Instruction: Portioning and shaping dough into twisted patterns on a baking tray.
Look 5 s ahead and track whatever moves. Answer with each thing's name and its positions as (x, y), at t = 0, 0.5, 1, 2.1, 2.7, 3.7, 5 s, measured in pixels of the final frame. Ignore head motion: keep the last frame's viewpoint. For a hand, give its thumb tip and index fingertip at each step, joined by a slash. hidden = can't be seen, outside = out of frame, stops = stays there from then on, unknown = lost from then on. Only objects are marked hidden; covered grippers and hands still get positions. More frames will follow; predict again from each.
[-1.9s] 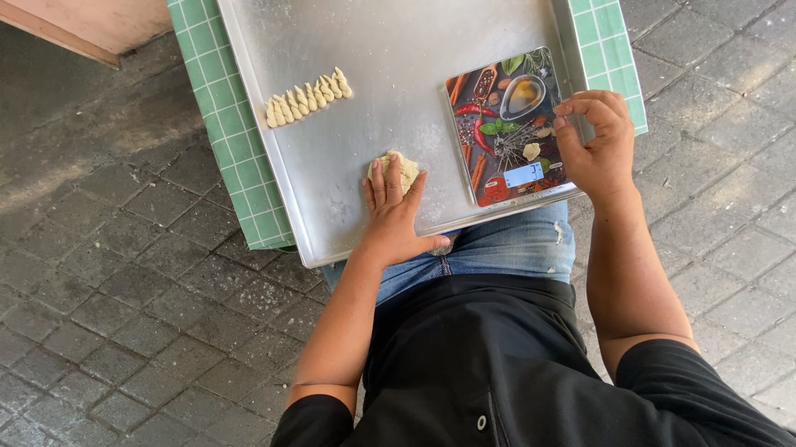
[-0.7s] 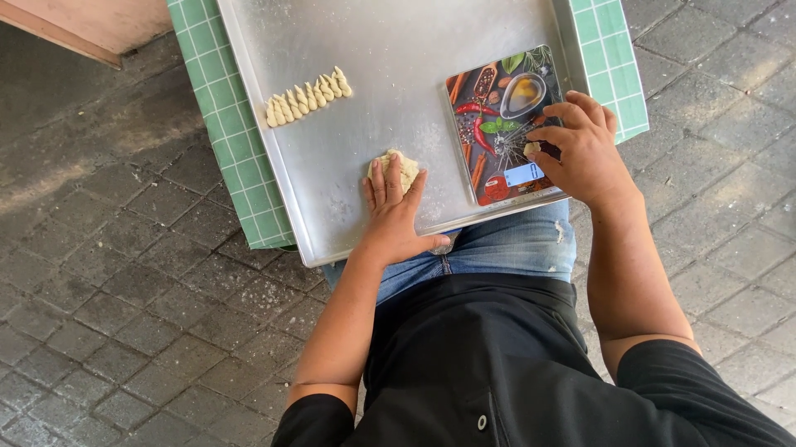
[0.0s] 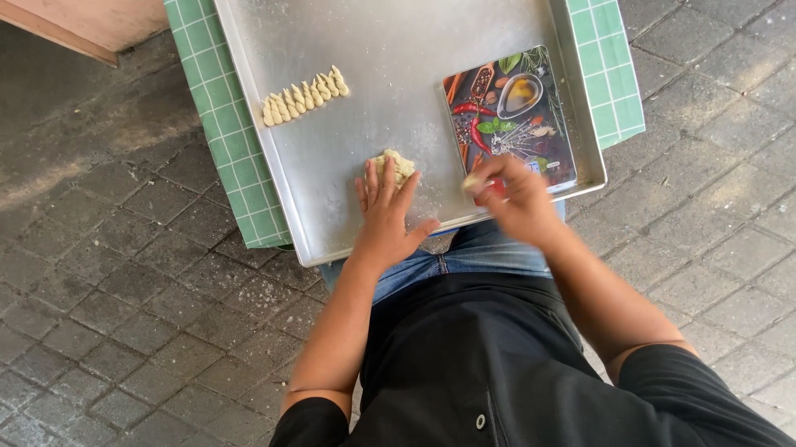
small piece of dough: (470, 184) (425, 226) (424, 232) (408, 228) (417, 227) (427, 227) (424, 237)
left hand: (442, 224)/(417, 172) (425, 233)/(424, 217) (421, 231)/(420, 222) (410, 225)/(413, 224) (413, 222)/(417, 221) (429, 228)/(426, 222) (428, 237)/(429, 228)
right hand: (469, 191)/(473, 181) (427, 226)/(431, 221) (421, 236)/(425, 225) (446, 232)/(448, 219) (486, 238)/(497, 211) (479, 233)/(482, 227) (512, 205)/(514, 206)

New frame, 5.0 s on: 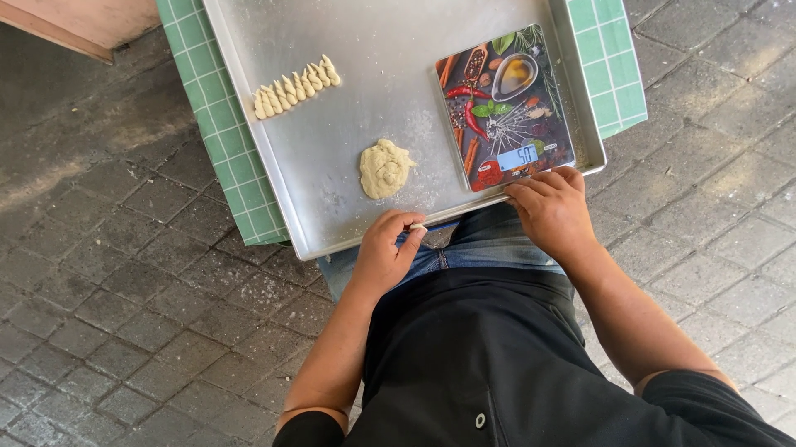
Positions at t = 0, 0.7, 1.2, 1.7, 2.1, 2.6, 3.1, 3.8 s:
small piece of dough: (418, 227) (441, 234) (438, 235) (439, 234) (434, 232) (431, 234) (425, 217) (426, 209)
left hand: (422, 227)/(423, 218) (448, 238)/(444, 227) (431, 235)/(428, 221) (433, 229)/(433, 226) (429, 229)/(431, 226) (425, 233)/(428, 232) (418, 216)/(422, 214) (420, 207)/(415, 203)
right hand: (509, 193)/(511, 194) (454, 240)/(454, 223) (439, 240)/(438, 227) (439, 243)/(440, 226) (484, 181)/(518, 125) (447, 130)/(479, 64) (426, 209)/(426, 198) (426, 212)/(428, 204)

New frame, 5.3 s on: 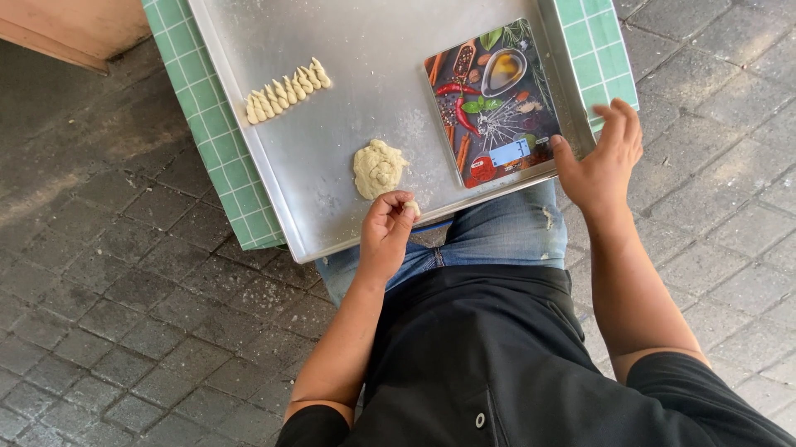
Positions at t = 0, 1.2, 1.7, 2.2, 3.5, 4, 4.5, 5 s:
small piece of dough: (412, 207) (412, 208) (412, 208) (424, 213) (415, 227) (418, 221) (495, 119) (492, 121)
left hand: (411, 208)/(411, 202) (409, 209)/(411, 202) (409, 209)/(410, 202) (424, 216)/(419, 203) (406, 220)/(410, 212) (413, 217)/(416, 212) (407, 218)/(412, 214) (405, 217)/(407, 211)
right hand: (555, 141)/(593, 109) (556, 131)/(591, 97) (556, 131)/(590, 99) (443, 221)/(447, 199) (414, 232)/(416, 231) (416, 224)/(416, 214) (507, 132)/(509, 129) (426, 223)/(429, 222)

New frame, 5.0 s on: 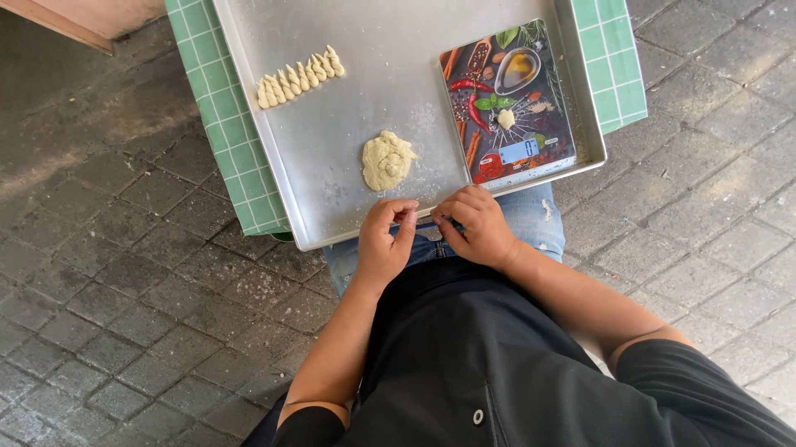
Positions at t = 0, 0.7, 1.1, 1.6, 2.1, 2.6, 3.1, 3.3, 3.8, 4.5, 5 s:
small piece of dough: (506, 119) (506, 119) (506, 119) (506, 118) (438, 179) (429, 200) (431, 197) (427, 200) (427, 200) (423, 203) (416, 208)
left hand: (414, 209)/(416, 203) (421, 212)/(423, 207) (421, 212)/(424, 208) (420, 214)/(423, 209) (429, 203)/(427, 191) (416, 197)/(420, 195) (423, 203)/(421, 195) (420, 201)/(425, 194) (421, 207)/(424, 204) (422, 209)/(420, 206) (414, 210)/(415, 206)
right hand: (434, 217)/(436, 216) (435, 215)/(437, 216) (434, 216)/(438, 216) (511, 130)/(514, 117) (446, 183)/(444, 179) (431, 204)/(433, 188) (433, 201)/(435, 188) (423, 207)/(424, 191) (423, 211)/(425, 202) (426, 199)/(427, 204) (436, 197)/(424, 178)

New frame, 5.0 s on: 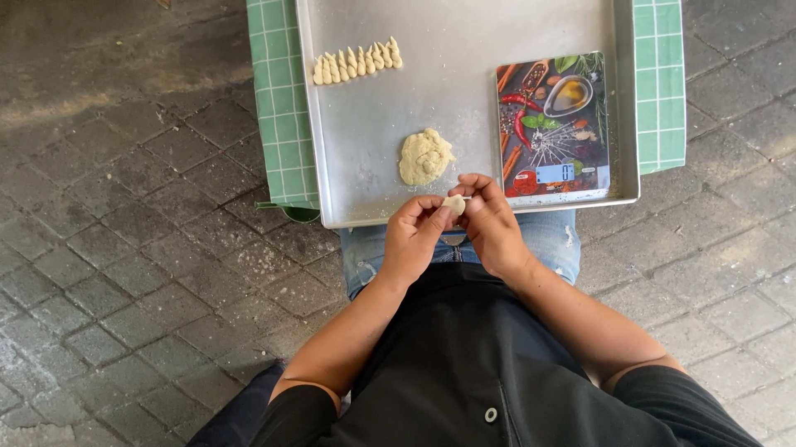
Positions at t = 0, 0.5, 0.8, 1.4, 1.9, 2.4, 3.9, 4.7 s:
left hand: (448, 208)/(448, 205) (436, 202)/(438, 199) (437, 203)/(440, 198) (442, 207)/(442, 205) (444, 210)/(446, 205) (440, 208)/(444, 206) (448, 217)/(446, 213) (453, 227)/(441, 211)
right hand: (471, 199)/(461, 180) (448, 219)/(450, 195) (467, 204)/(454, 186) (449, 210)/(446, 206) (454, 204)/(450, 204) (464, 206)/(460, 180) (452, 221)/(457, 214) (459, 224)/(451, 214)

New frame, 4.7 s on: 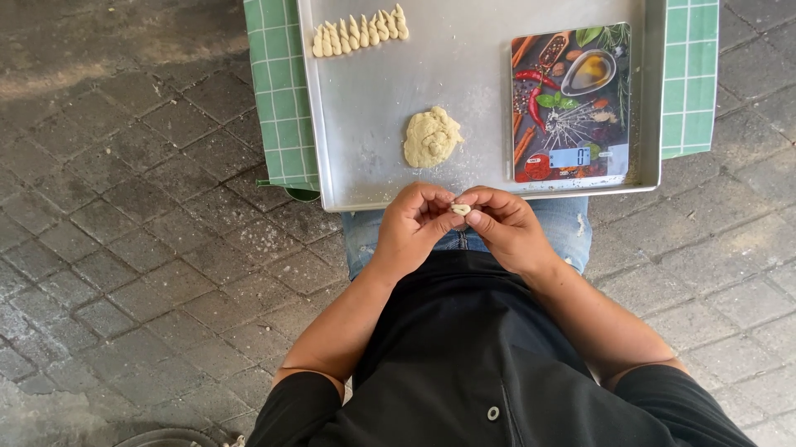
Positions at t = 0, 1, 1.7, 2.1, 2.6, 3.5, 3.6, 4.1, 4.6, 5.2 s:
left hand: (460, 216)/(447, 198) (460, 210)/(454, 227) (455, 214)/(451, 233) (458, 215)/(453, 235) (453, 209)/(448, 231) (456, 211)/(449, 231) (455, 209)/(447, 230) (450, 208)/(452, 229) (453, 211)/(449, 231) (454, 211)/(458, 218)

